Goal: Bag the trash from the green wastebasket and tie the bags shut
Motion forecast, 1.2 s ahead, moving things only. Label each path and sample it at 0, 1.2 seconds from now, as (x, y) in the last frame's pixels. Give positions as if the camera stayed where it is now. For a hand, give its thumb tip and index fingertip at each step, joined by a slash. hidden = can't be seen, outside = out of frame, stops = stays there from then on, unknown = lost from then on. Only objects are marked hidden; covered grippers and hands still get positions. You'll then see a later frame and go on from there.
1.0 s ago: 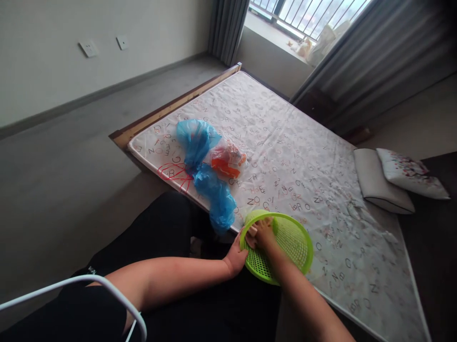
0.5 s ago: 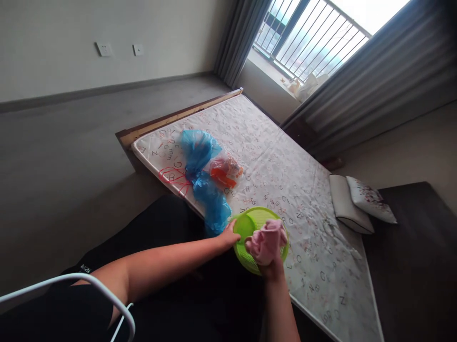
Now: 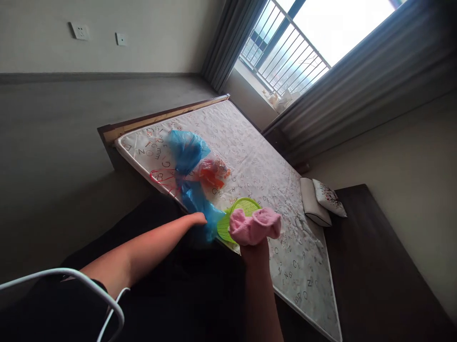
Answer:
blue drawstring trash bag: (201, 209) (220, 255)
left hand: (215, 224)/(212, 222) (193, 266)/(195, 267)

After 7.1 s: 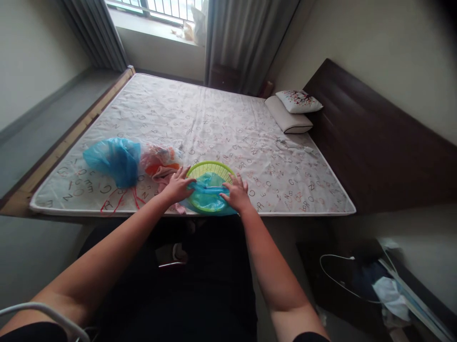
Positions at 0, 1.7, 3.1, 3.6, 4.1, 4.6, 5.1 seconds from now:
green mesh wastebasket: (211, 185) (204, 196) (202, 197) (198, 196) (205, 195) (201, 195) (206, 193)
left hand: (192, 190)/(195, 184) (184, 183)/(187, 182) (168, 211)/(169, 208) (173, 212)/(175, 209) stops

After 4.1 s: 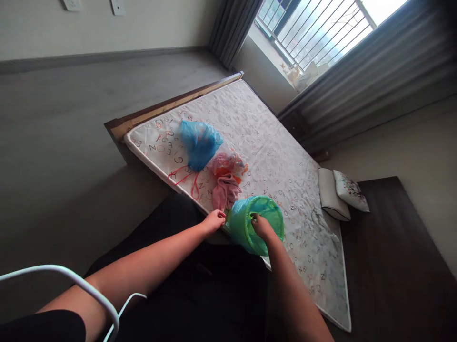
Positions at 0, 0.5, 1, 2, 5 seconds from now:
right hand: (252, 220)/(248, 216) (273, 245)/(269, 240) (274, 246)/(273, 240) (269, 244)/(266, 234) unknown

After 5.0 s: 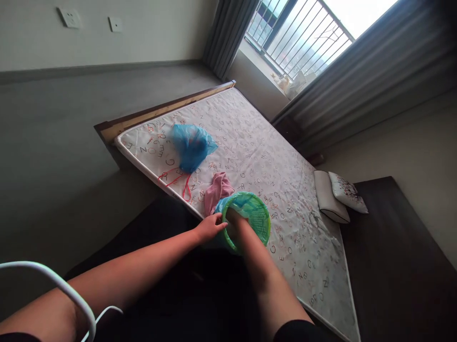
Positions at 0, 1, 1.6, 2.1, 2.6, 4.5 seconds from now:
green mesh wastebasket: hidden (243, 217) (241, 216) (241, 218) (241, 217) (242, 235)
blue drawstring trash bag: hidden (241, 213) (240, 213) (240, 214) (240, 214) (241, 232)

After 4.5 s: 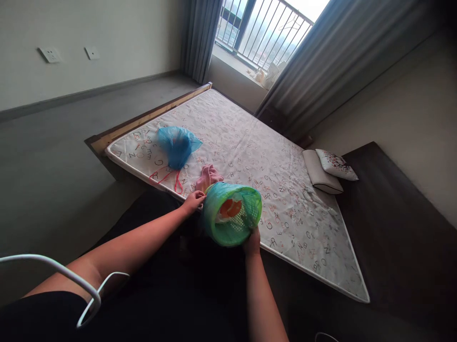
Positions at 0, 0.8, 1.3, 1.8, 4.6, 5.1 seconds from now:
green mesh wastebasket: (232, 214) (228, 210) (221, 202) (231, 201) (247, 201) (247, 201)
blue drawstring trash bag: (231, 212) (226, 210) (220, 198) (233, 199) (244, 199) (259, 200)
red and orange plastic wrappers: (228, 210) (227, 206) (220, 196) (227, 206) (242, 207) (250, 207)
left hand: (210, 196)/(204, 197) (212, 182)/(210, 178) (232, 208)/(236, 206) (227, 215)/(229, 213) (212, 194)/(206, 195) (226, 157)/(225, 163)

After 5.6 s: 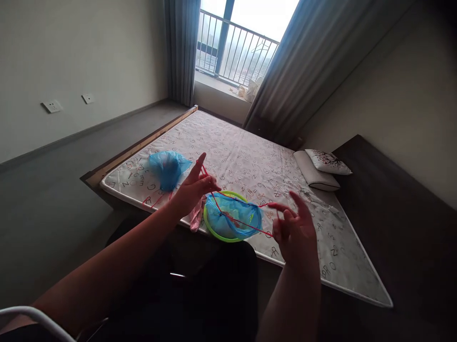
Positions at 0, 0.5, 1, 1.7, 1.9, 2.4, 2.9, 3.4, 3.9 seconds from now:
blue drawstring trash bag: (233, 216) (241, 216) (239, 224) (238, 227) (235, 227) (230, 218) (231, 230) (232, 231) (234, 223)
left hand: (211, 178)/(202, 154) (208, 177)/(196, 158) (230, 202)/(223, 216) (228, 238)/(239, 224) (233, 244)/(237, 238) (245, 244)/(240, 244) (243, 246)/(238, 249) (230, 223)/(226, 229) (224, 216)/(223, 217)
right hand: (281, 209)/(285, 193) (329, 218)/(333, 209) (252, 211)/(254, 192) (263, 209)/(268, 208) (259, 209)/(264, 207) (244, 221)/(242, 222) (245, 224)/(237, 216) (251, 217)/(249, 217) (218, 256)/(214, 256)

